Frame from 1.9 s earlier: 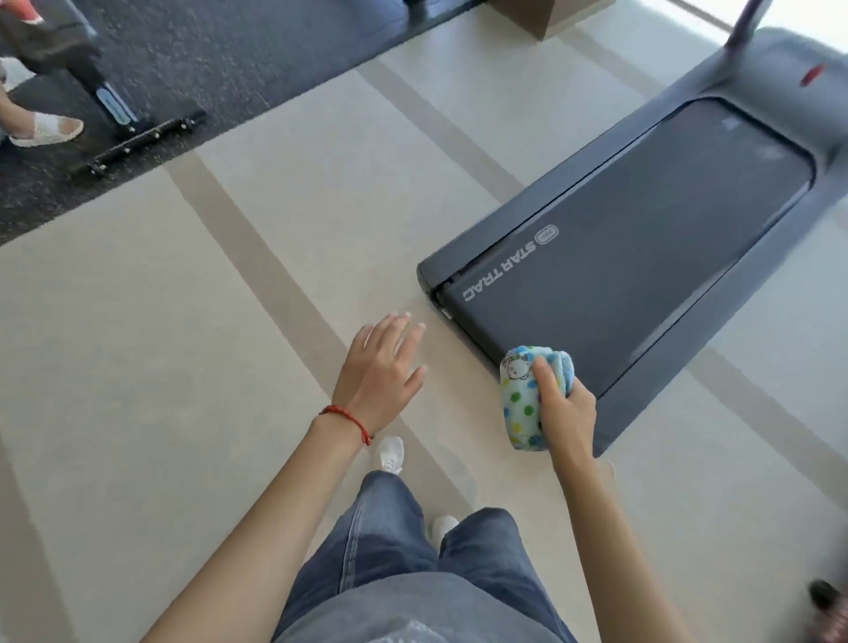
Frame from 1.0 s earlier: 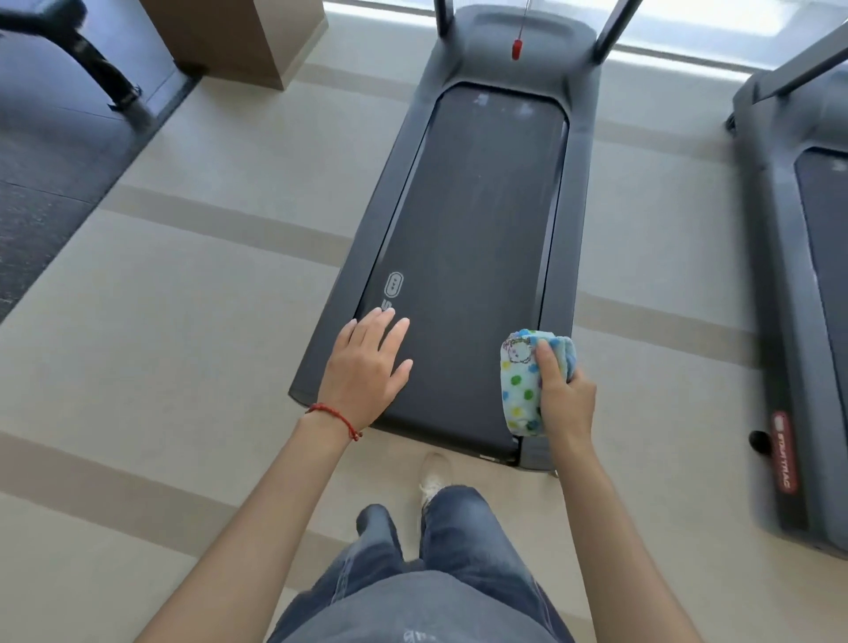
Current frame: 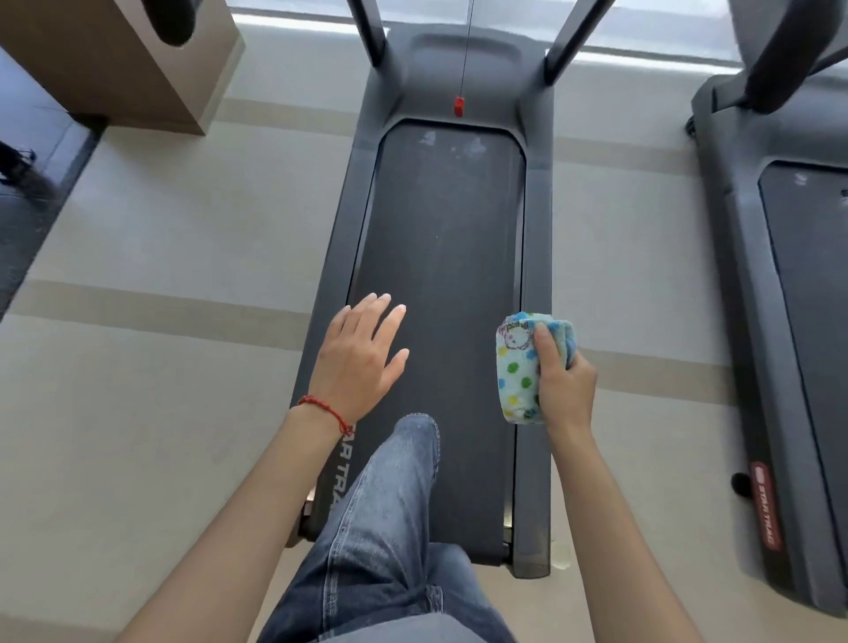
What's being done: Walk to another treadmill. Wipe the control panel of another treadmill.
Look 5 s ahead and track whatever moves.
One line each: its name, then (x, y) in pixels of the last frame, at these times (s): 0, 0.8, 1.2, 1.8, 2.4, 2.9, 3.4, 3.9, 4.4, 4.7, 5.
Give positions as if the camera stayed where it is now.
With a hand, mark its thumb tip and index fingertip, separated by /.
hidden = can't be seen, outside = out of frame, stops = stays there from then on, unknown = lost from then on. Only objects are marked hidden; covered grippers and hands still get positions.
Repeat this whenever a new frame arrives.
blue polka-dot cloth: (530, 362) (586, 100) outside outside outside outside outside outside outside outside outside
left hand: (401, 341)/(393, 308) (447, 99)/(435, 82) outside outside outside outside outside outside outside stops
right hand: (539, 325)/(532, 339) (598, 56)/(588, 81) outside outside outside outside outside outside outside outside outside

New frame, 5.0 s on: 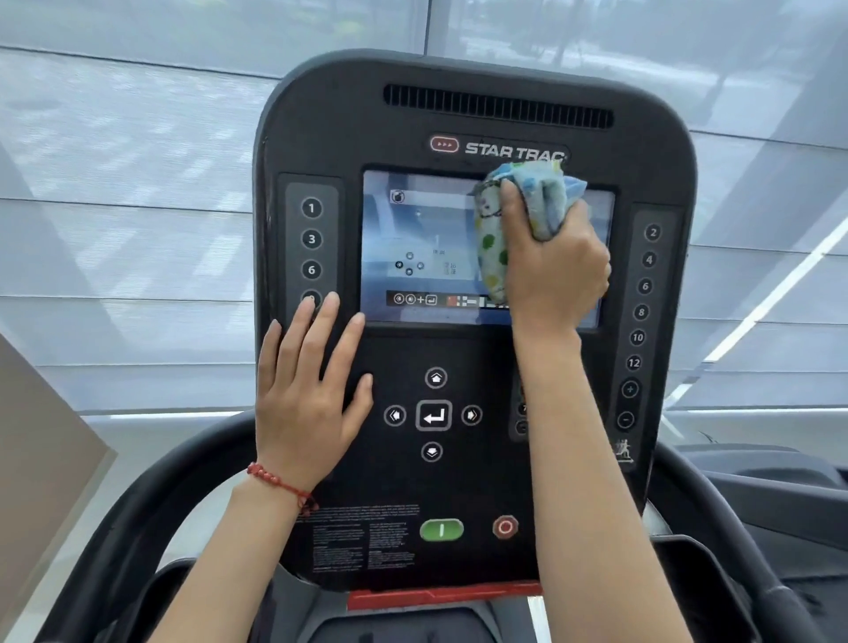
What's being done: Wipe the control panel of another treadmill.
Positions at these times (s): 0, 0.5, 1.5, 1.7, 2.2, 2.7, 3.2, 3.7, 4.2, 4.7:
blue polka-dot cloth: (523, 219) (573, 252) (577, 261) (618, 263) (326, 212) (302, 174) (303, 371) (568, 364) (345, 423) (532, 429)
left hand: (360, 359)/(352, 309) (361, 358)/(353, 310) (356, 375)/(350, 323) (357, 375)/(351, 323) (333, 403)/(324, 355) (305, 449)/(298, 401) (299, 499)/(291, 446) (310, 472)/(306, 421) (309, 491)/(294, 437) (310, 505)/(294, 452)
right hand: (505, 185)/(538, 230) (557, 217)/(577, 257) (561, 235)/(590, 275) (606, 234)/(632, 272) (298, 190)/(358, 224) (261, 167)/(338, 191) (272, 363)/(343, 374) (556, 344)/(584, 372) (324, 420)/(377, 424) (528, 409)/(543, 434)

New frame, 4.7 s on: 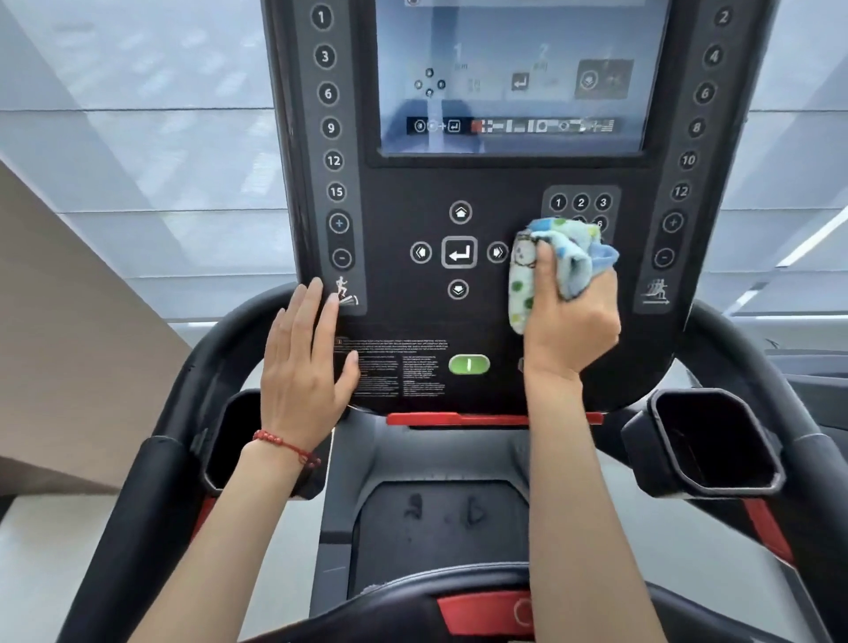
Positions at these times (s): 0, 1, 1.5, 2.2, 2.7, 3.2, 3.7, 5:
blue polka-dot cloth: (556, 265) (502, 317) (540, 296) (700, 191) (682, 286) (703, 139) (744, 3) (580, 343)
left hand: (347, 340)/(328, 294) (336, 337)/(337, 291) (388, 317)/(388, 269) (438, 311)/(438, 262) (508, 293)/(504, 243) (506, 292)/(507, 242) (510, 295)/(510, 242) (495, 348)/(495, 297)
right hand: (552, 237)/(570, 276) (502, 294)/(522, 320) (528, 265)/(546, 300) (689, 155)/(704, 192) (681, 262)/(680, 288) (704, 99)/(707, 147) outside/(750, 21) (579, 308)/(581, 323)

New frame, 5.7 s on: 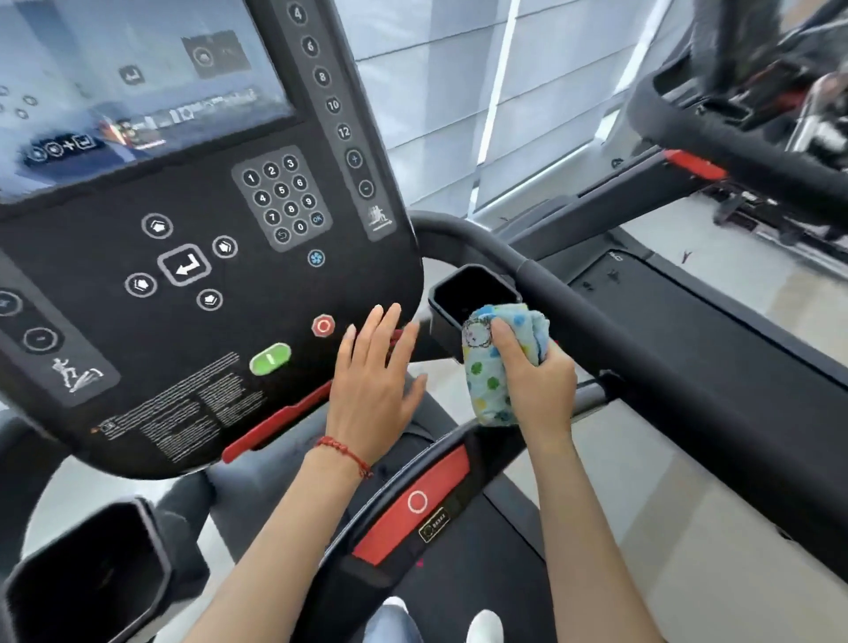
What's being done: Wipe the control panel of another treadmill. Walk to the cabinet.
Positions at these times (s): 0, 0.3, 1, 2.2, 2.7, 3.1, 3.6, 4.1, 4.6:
blue polka-dot cloth: (501, 355) (631, 417) outside outside hidden hidden hidden hidden hidden
left hand: (417, 368)/(407, 325) (519, 391)/(508, 346) outside outside unknown
right hand: (495, 319)/(501, 331) (637, 379)/(634, 391) outside unknown

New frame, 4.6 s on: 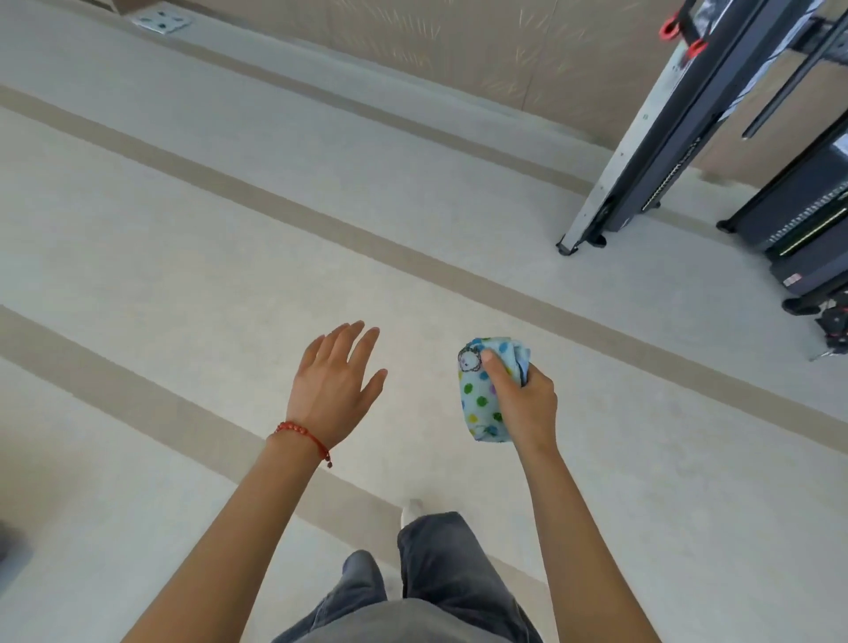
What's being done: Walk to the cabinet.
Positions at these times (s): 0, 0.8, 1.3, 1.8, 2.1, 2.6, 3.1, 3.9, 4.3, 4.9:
blue polka-dot cloth: (490, 384) (240, 215) (49, 167) outside outside outside outside outside outside outside
left hand: (379, 364)/(367, 339) (168, 247)/(145, 246) outside outside outside outside outside outside outside outside
right hand: (487, 350)/(491, 364) (217, 202)/(232, 211) (18, 157)/(43, 164) outside outside outside outside outside outside outside

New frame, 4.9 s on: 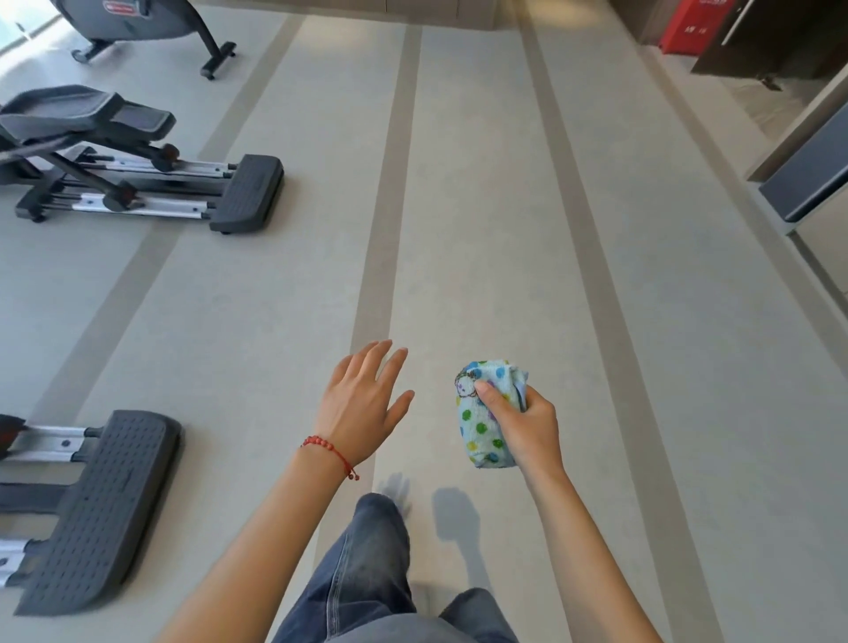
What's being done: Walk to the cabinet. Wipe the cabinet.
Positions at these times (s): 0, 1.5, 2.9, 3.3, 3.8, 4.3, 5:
blue polka-dot cloth: (489, 410) (578, 90) (783, 86) outside outside outside outside
left hand: (408, 387)/(395, 360) (546, 70)/(540, 72) (775, 58)/(767, 72) (847, 51)/(835, 68) outside outside outside
right hand: (478, 382)/(485, 387) (578, 77)/(579, 85) (794, 79)/(789, 85) outside outside outside outside

